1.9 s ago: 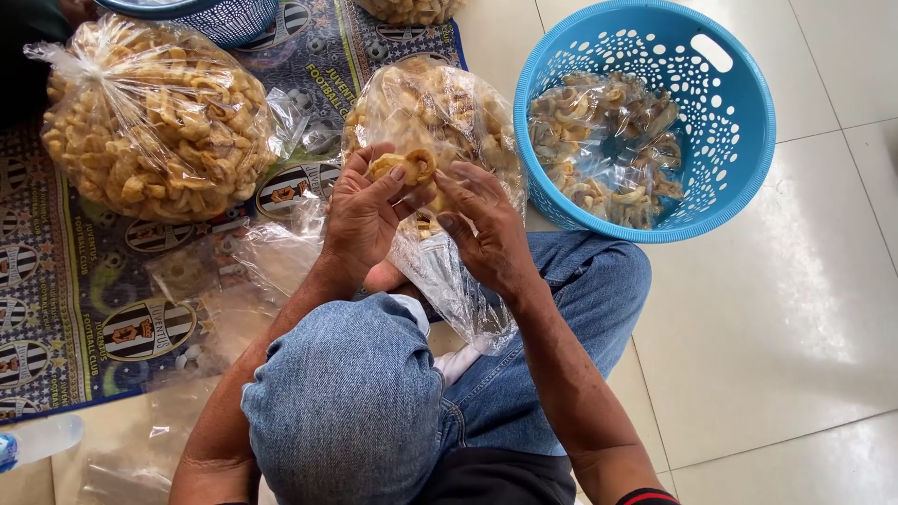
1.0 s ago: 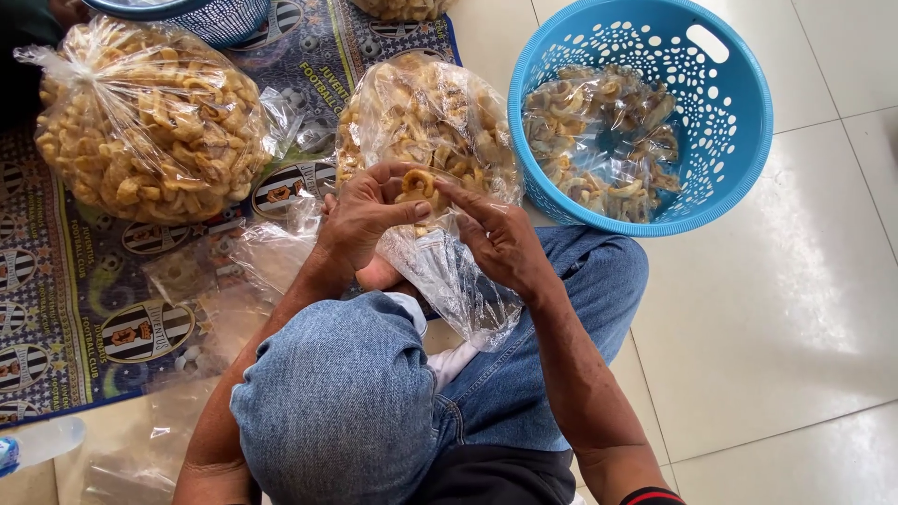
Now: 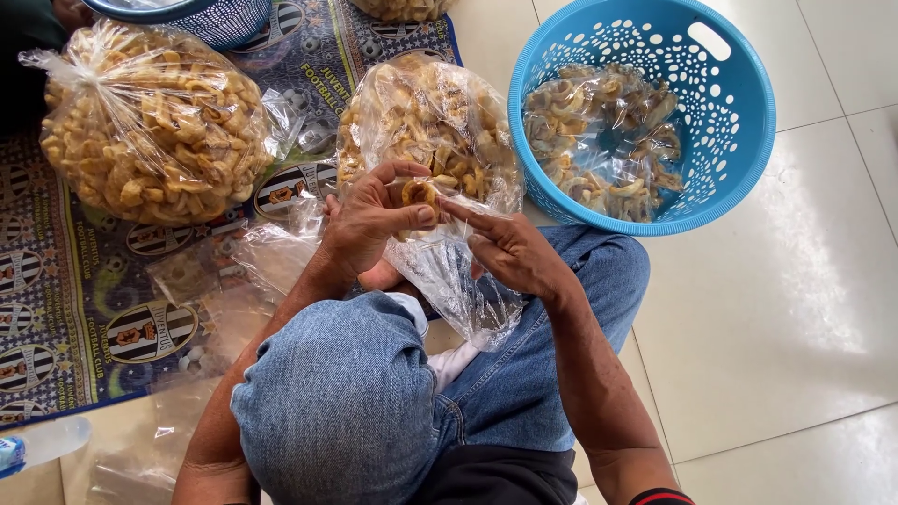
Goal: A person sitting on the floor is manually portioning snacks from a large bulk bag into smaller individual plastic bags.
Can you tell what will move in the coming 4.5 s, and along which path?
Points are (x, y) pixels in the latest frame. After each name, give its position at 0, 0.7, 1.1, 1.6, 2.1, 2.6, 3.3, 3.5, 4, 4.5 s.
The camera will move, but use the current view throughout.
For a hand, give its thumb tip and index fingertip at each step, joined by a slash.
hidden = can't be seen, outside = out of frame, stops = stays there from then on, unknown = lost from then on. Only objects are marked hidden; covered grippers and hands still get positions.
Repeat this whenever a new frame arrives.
small clear plastic bag of snacks: (432, 205) (435, 205) (437, 199) (430, 206) (432, 204) (426, 200) (418, 189) stops
left hand: (430, 213)/(423, 173) (428, 202)/(420, 172) (417, 193)/(407, 168) (427, 209)/(413, 170) (425, 201)/(412, 168) (417, 196)/(401, 162) (397, 184)/(380, 156) (395, 184)/(380, 157) (387, 173)/(373, 149) (384, 171)/(372, 149)
right hand: (477, 241)/(442, 202) (479, 238)/(449, 219) (468, 226)/(463, 203) (460, 229)/(431, 200) (456, 226)/(429, 201) (458, 225)/(444, 215) (420, 201)/(419, 200) (418, 202)/(417, 189) (479, 194)/(478, 186) (441, 220)/(448, 217)

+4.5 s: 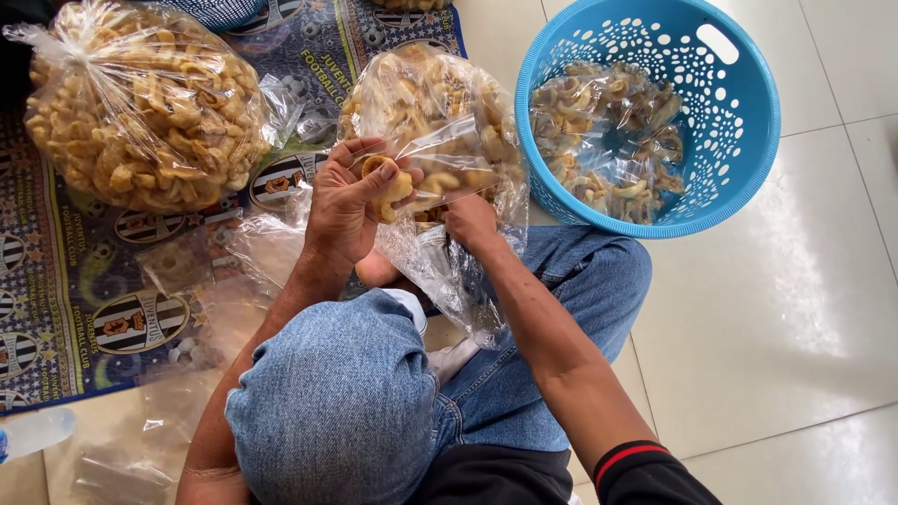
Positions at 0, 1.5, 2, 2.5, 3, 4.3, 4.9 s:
small clear plastic bag of snacks: (424, 177) (450, 191) (450, 206) (454, 203) (452, 204) (442, 207) (444, 208)
pale puffy snack piece: hidden (532, 187) (502, 200) (533, 198) (481, 222) (444, 222) (441, 224)
left hand: (392, 164)/(379, 141) (412, 185)/(409, 152) (417, 192)/(417, 159) (415, 189)/(417, 157) (420, 193)/(421, 161) (420, 184)/(416, 156) (428, 191)/(424, 163)
right hand: (441, 215)/(449, 212) (532, 196)/(551, 183) (502, 210)/(520, 202) (547, 211)/(560, 197) (499, 237)/(503, 210) (459, 246)/(454, 239) (461, 236)/(454, 221)

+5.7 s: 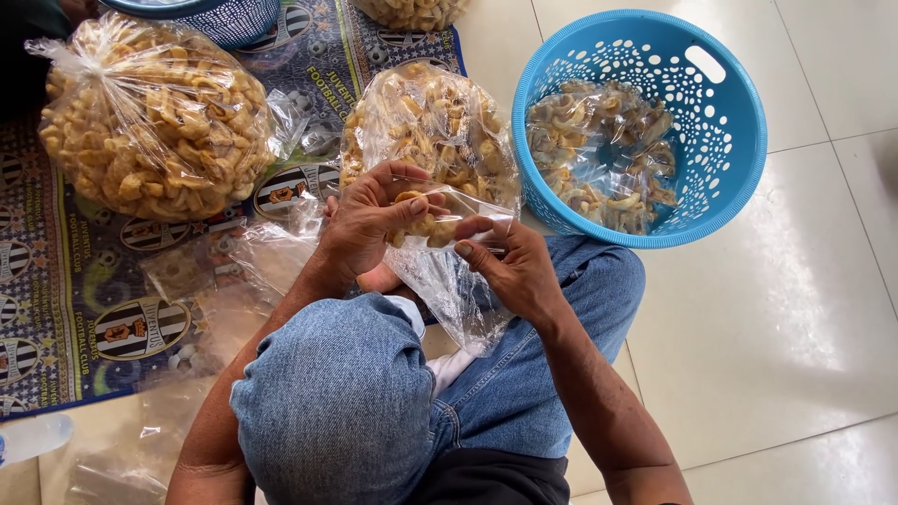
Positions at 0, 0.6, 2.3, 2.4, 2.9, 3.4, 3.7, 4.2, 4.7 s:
small clear plastic bag of snacks: (442, 216) (444, 221) (443, 192) (435, 187) (438, 185) (433, 179) (442, 190) (445, 201) (444, 199)
pale puffy snack piece: (438, 233) (439, 232) (429, 199) (421, 194) (426, 192) (415, 187) (425, 197) (440, 211) (439, 212)
golden oblong snack piece: hidden hidden hidden hidden hidden hidden (537, 204) (461, 185) (441, 185)
left hand: (429, 204)/(426, 174) (433, 215)/(432, 176) (394, 176)/(392, 172) (387, 174)/(391, 165) (395, 173)/(398, 160) (384, 166)/(386, 158) (394, 175)/(398, 158) (416, 198)/(423, 169) (417, 198)/(422, 168)
right hand: (457, 242)/(455, 227) (454, 237)/(448, 220) (525, 452)/(489, 455) (491, 342)/(459, 345) (438, 197)/(443, 208) (460, 201)/(459, 200) (541, 207)/(545, 197) (468, 197)/(477, 177) (461, 194)/(457, 185)

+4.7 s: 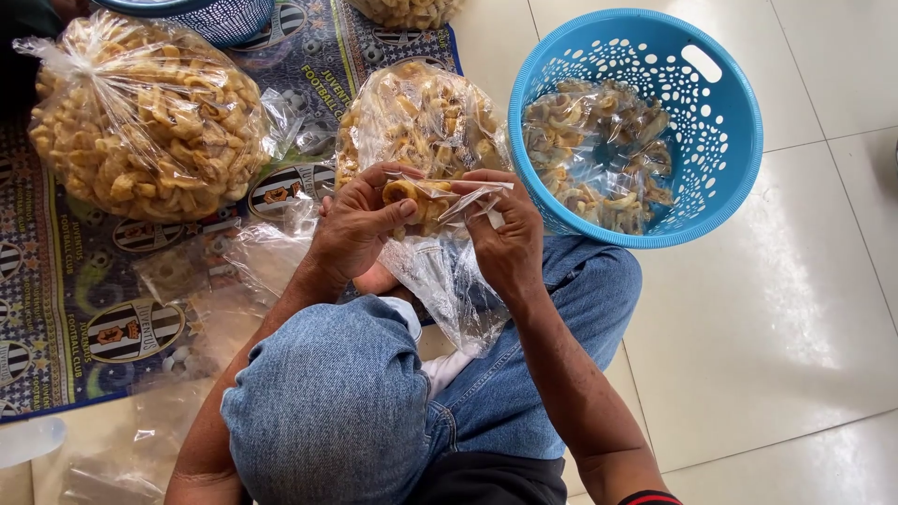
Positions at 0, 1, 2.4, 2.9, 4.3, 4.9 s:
small clear plastic bag of snacks: (441, 203) (430, 182) (440, 196) (438, 204) (418, 178) (417, 179)
pale puffy snack piece: (435, 216) (420, 198) (422, 209) (428, 216) (406, 196) (405, 196)
golden oblong snack piece: (438, 189) (409, 169) (412, 178) (424, 188) (400, 165) (399, 167)
small golden snack piece: hidden hidden (527, 196) (448, 227) (425, 191) (424, 194)
left hand: (413, 203)/(418, 172) (383, 180)/(384, 167) (387, 186)/(391, 165) (398, 192)/(405, 169) (369, 176)/(372, 157) (370, 176)/(369, 160)
right hand: (457, 199)/(453, 189) (458, 243)/(449, 242) (523, 206)/(537, 186) (460, 225)/(454, 213) (460, 201)/(446, 194) (468, 201)/(466, 200)

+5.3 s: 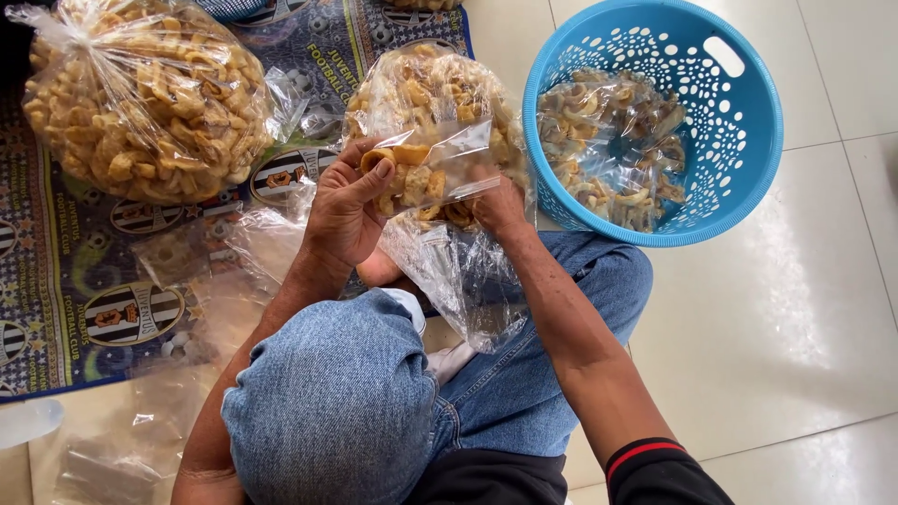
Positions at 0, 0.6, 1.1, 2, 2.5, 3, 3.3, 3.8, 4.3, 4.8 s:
small clear plastic bag of snacks: (428, 168) (431, 169) (431, 167) (442, 180) (446, 183) (444, 183) (447, 184) (448, 190) stops
pale puffy snack piece: (415, 185) (418, 185) (415, 184) (423, 193) (429, 199) (428, 195) (429, 200) (435, 203) hidden hidden
golden oblong snack piece: (410, 154) (413, 156) (410, 153) (423, 162) (432, 168) (430, 166) (433, 169) (431, 174) (429, 179) hidden
small golden snack piece: (436, 184) (438, 186) (435, 182) (443, 192) (449, 199) (450, 196) (452, 198) hidden hidden hidden
curled golden snack piece: hidden hidden hidden (532, 178) (481, 197) (469, 179) (465, 169) (462, 173) (455, 181) hidden
left hand: (384, 161)/(383, 144) (384, 163)/(386, 147) (384, 159)/(385, 142) (390, 170)/(395, 148) (399, 173)/(403, 150) (397, 171)/(405, 151) (414, 190)/(416, 156) (428, 203)/(425, 154) (425, 200)/(424, 161) (428, 205)/(425, 167)
right hand: (481, 193)/(477, 184) (479, 194)/(483, 187) (487, 184)/(497, 153) (530, 189)/(544, 151) (497, 180)/(506, 172) (496, 201)/(489, 186) (481, 195)/(487, 180) (466, 203)/(472, 173) (458, 191)/(464, 175) (472, 189)/(467, 183)

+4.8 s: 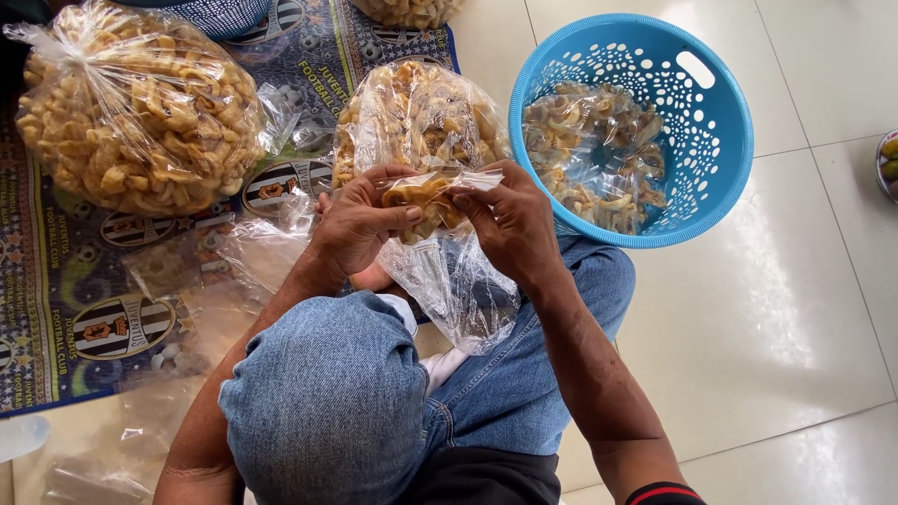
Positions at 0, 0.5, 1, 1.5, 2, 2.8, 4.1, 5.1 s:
small clear plastic bag of snacks: (436, 201) (422, 217) (428, 216) (423, 213) (424, 217) (433, 216) stops
left hand: (418, 210)/(414, 175) (438, 226)/(437, 183) (426, 193)/(427, 189) (405, 172)/(421, 181) (408, 170)/(420, 179) (432, 209)/(428, 188) (438, 221)/(435, 199) (433, 219)/(429, 197)
right hand: (459, 193)/(454, 188) (446, 215)/(439, 215) (446, 206)/(451, 202) (459, 199)/(458, 203) (454, 196)/(451, 198) (464, 193)/(462, 194) (452, 170)/(451, 166) (453, 207)/(454, 196)

